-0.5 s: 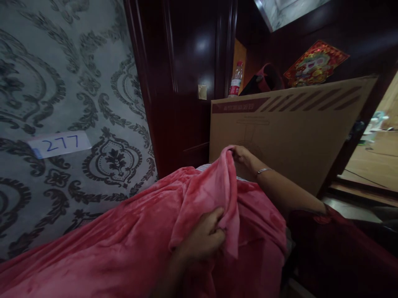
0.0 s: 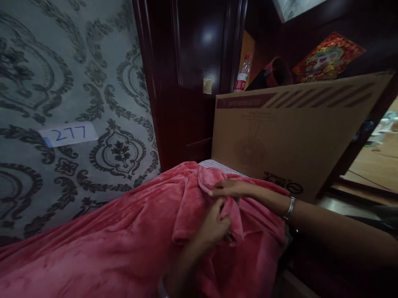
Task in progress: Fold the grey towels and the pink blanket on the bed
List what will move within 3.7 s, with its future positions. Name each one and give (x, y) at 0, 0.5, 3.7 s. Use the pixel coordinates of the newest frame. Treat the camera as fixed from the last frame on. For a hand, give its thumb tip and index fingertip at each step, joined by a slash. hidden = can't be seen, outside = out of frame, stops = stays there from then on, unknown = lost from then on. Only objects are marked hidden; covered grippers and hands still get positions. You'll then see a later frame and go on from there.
pink fleece blanket: (155, 236) (166, 235) outside
left hand: (227, 219)/(232, 205) (199, 193)/(202, 186) unknown

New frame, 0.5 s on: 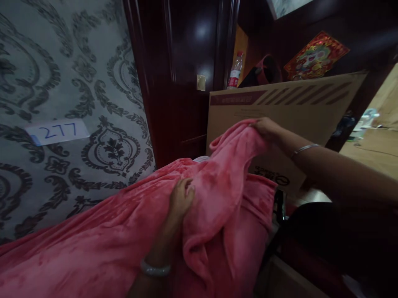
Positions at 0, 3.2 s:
pink fleece blanket: (162, 228) outside
left hand: (193, 187)/(195, 181) outside

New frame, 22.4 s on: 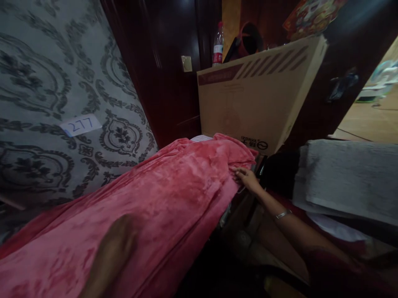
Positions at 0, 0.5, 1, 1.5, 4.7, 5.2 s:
pink fleece blanket: (143, 215) (154, 207) (158, 200) (154, 200) (136, 221) (133, 223)
left hand: (147, 232)/(149, 214) (196, 202)/(203, 195) (165, 186)/(169, 182) (161, 189)/(165, 183) unknown
right hand: (233, 171)/(233, 171) (235, 175)/(234, 175) (248, 164)/(248, 161) (247, 158)/(250, 158) (232, 163)/(230, 161) (239, 176)/(238, 174)

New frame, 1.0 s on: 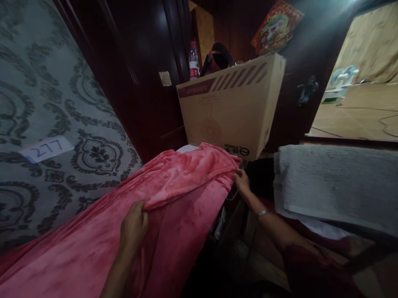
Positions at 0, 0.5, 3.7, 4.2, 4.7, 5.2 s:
pink fleece blanket: (137, 228) (134, 228) (111, 258) (108, 261) (129, 245) (146, 224)
right hand: (233, 173)/(233, 170) (232, 167)/(235, 167) (214, 176)/(213, 174) (223, 188)/(222, 186) (223, 190)/(223, 189) (222, 189)/(223, 190)

